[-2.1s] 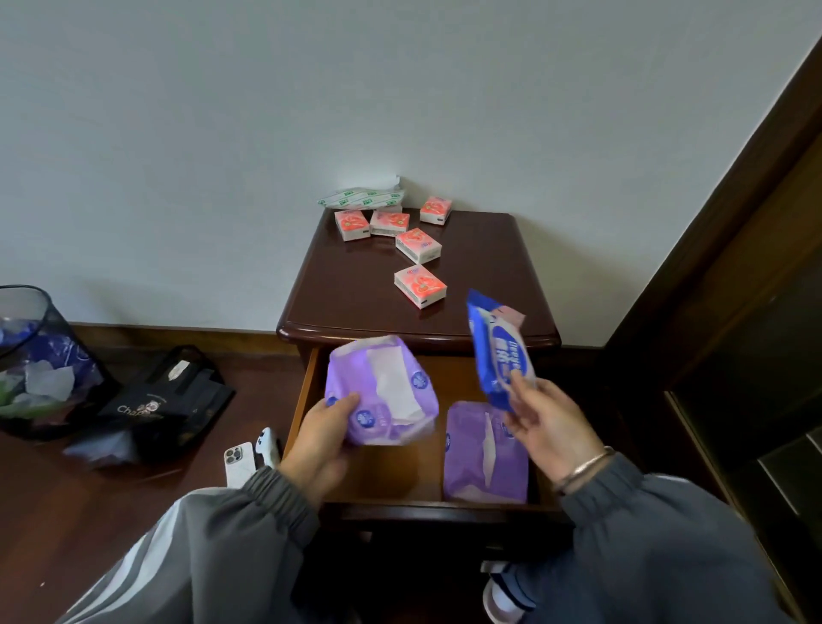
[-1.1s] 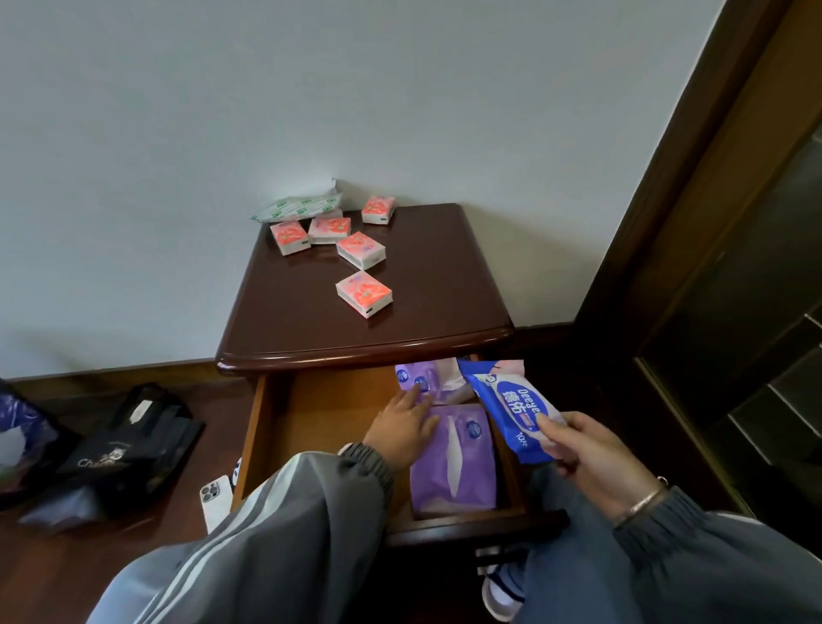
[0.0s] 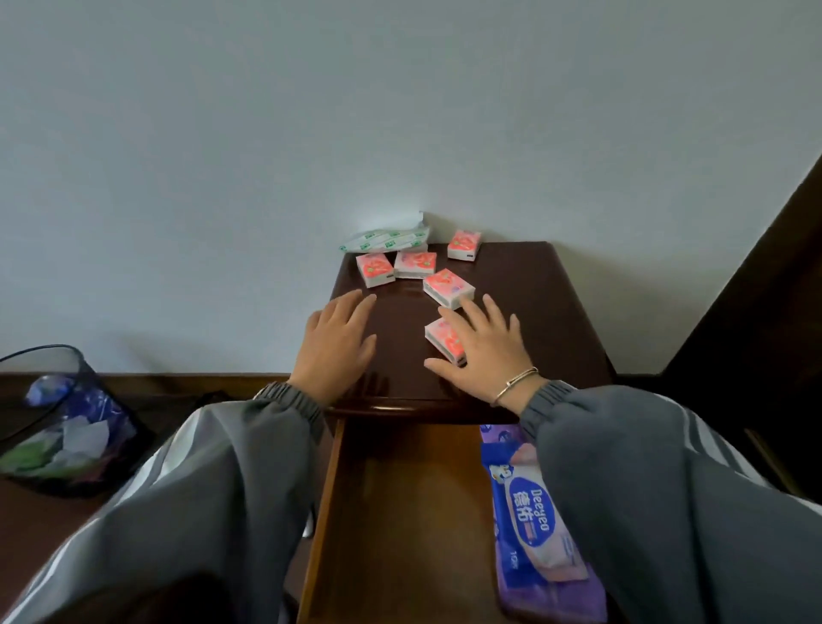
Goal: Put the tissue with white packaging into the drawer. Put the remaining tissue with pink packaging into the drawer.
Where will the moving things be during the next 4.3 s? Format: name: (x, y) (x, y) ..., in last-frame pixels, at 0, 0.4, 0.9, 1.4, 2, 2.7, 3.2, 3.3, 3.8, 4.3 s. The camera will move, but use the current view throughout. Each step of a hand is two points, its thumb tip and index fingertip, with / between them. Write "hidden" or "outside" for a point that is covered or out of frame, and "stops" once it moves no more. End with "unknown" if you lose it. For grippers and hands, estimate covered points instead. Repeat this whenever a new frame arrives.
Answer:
white tissue pack with green print: (388, 238) (388, 238) (401, 233) (382, 218) (415, 458) (421, 504) (446, 519) stops
pink pocket tissue pack: (446, 340) (486, 323) (487, 325) (488, 324) (574, 393) (610, 461) (583, 416) (567, 388) (532, 329) (525, 323)
left hand: (372, 336)/(368, 294) (366, 270)/(364, 237) (376, 246)/(384, 235) (357, 246)/(358, 221) (420, 493)/(418, 468) (439, 555)/(440, 525) (478, 516)/(475, 473) (466, 476)/(470, 440) (417, 318)/(435, 272) (389, 265)/(380, 266)
right hand: (428, 361)/(442, 311) (476, 332)/(477, 302) (480, 337)/(478, 309) (485, 333)/(483, 306) (564, 413)/(561, 370) (595, 471)/(596, 423) (570, 431)/(576, 385) (558, 403)/(562, 361) (533, 340)/(529, 312) (521, 337)/(526, 310)

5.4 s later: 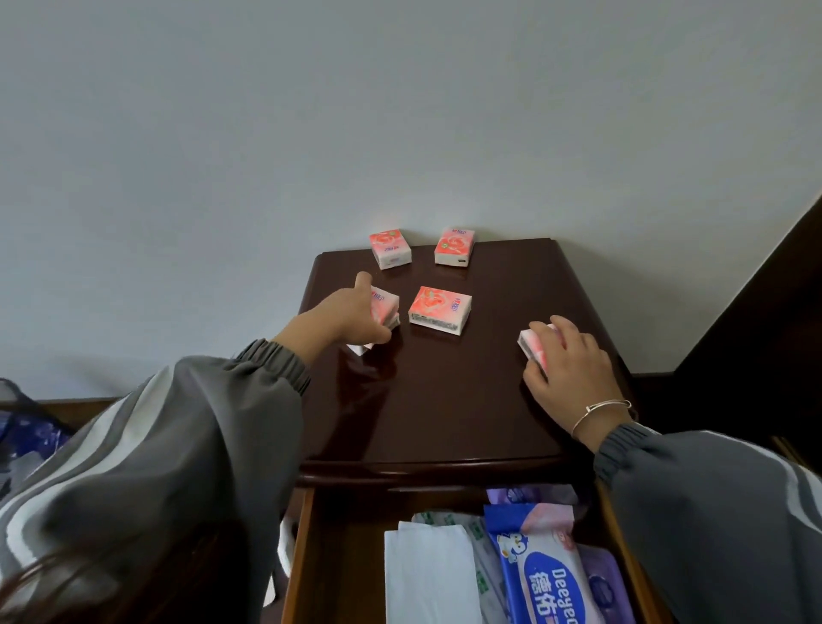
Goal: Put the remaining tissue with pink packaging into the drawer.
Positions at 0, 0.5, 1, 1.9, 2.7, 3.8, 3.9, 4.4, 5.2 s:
pink pocket tissue pack: (536, 346) (422, 286) (441, 300) outside outside (355, 561) (348, 581) (333, 594) (334, 595)
pink pocket tissue pack: (439, 310) (439, 310) (436, 317) outside outside (353, 583) (351, 591) (340, 605) hidden
pink pocket tissue pack: (380, 308) (343, 359) (332, 361) outside outside outside stops
pink pocket tissue pack: (378, 329) (358, 374) (351, 372) outside hidden outside outside hidden hidden
left hand: (384, 333)/(367, 282) (358, 392)/(334, 323) (356, 384)/(319, 324) outside/(339, 600) outside outside/(292, 585) outside/(292, 581) outside/(292, 581) outside/(293, 593)
right hand: (533, 365)/(536, 328) (412, 307)/(424, 264) (431, 324)/(452, 282) outside outside/(550, 606) (365, 573)/(371, 512) (359, 597)/(354, 543) (345, 593)/(342, 574) outside

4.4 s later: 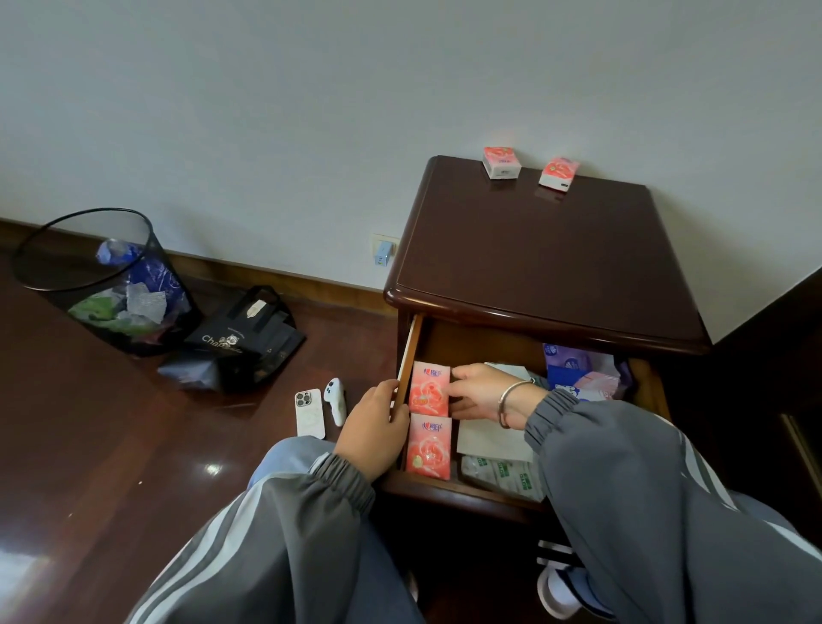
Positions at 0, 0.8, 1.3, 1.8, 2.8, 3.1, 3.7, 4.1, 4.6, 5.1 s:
pink pocket tissue pack: (559, 174) (559, 174) (559, 174) (556, 174) (618, 274) (624, 327) (548, 436) (513, 453) (490, 393) (488, 411)
pink pocket tissue pack: (501, 162) (501, 162) (501, 162) (501, 162) (486, 247) (502, 314) (534, 450) (494, 441) (401, 391) (402, 400)
left hand: (405, 397)/(401, 374) (396, 391)/(401, 382) (429, 233)/(430, 222) (501, 172)/(500, 141) (492, 266)/(467, 231) (542, 321)/(495, 312) (530, 400)/(556, 421) (493, 428)/(506, 431) (397, 379)/(406, 383) (396, 385)/(404, 385)
right hand: (439, 390)/(432, 385) (456, 443)/(442, 433) (612, 267)/(604, 256) (558, 193)/(562, 154) (608, 282)/(648, 250) (616, 331)/(609, 313) (555, 413)/(541, 393) (524, 418)/(514, 410) (503, 378)/(505, 370) (499, 393)/(497, 383)

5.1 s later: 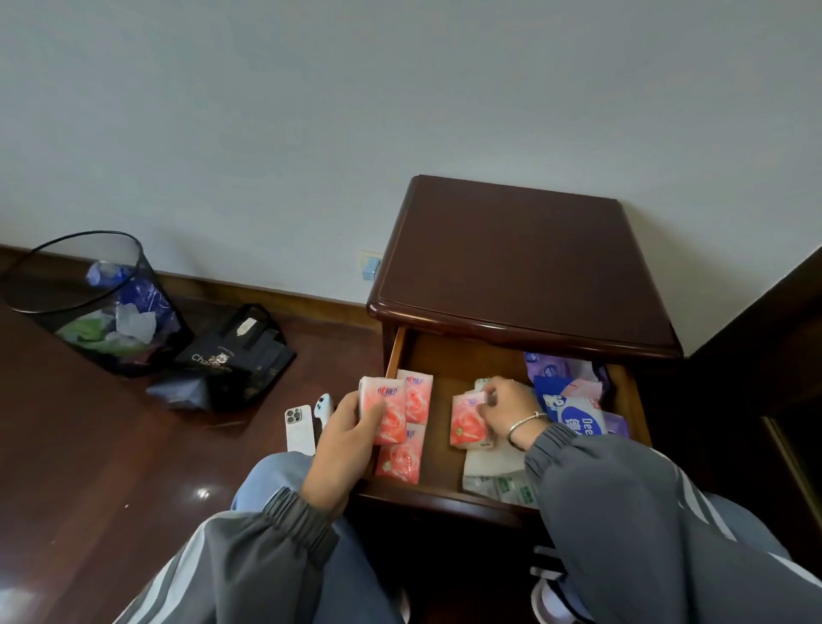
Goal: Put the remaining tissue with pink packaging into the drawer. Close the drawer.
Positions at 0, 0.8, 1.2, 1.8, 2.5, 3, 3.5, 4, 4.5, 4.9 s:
white tissue pack with green print: (498, 453) (493, 447) (509, 447) (503, 444) (506, 444) (508, 444) (516, 443) (516, 443) hidden hidden
pink pocket tissue pack: (471, 419) (451, 413) (451, 413) (451, 404) (452, 410) (452, 410) (452, 410) (452, 410) hidden hidden
pink pocket tissue pack: (383, 409) (379, 409) (379, 411) (449, 448) (448, 465) (447, 464) (447, 464) (447, 464) hidden hidden
wooden nightstand drawer: (495, 512) (495, 512) (495, 512) (495, 512) (495, 512) (495, 512) (506, 513) (514, 411) (511, 356) (514, 357)
left hand: (378, 395)/(386, 395) (373, 396)/(379, 394) (376, 396)/(381, 398) (444, 427)/(435, 402) (441, 452)/(457, 404) (449, 459)/(451, 408) (399, 516)/(410, 404) (414, 413)/(417, 313) (415, 340)/(416, 291) (420, 426)/(422, 422)
right hand: (482, 402)/(480, 393) (460, 418)/(469, 371) (497, 464)/(483, 408) (458, 421)/(458, 406) (493, 457)/(481, 413) (490, 445)/(483, 405) (626, 587)/(596, 455) (609, 448)/(644, 334) (596, 373)/(627, 324) (597, 422)/(591, 407)

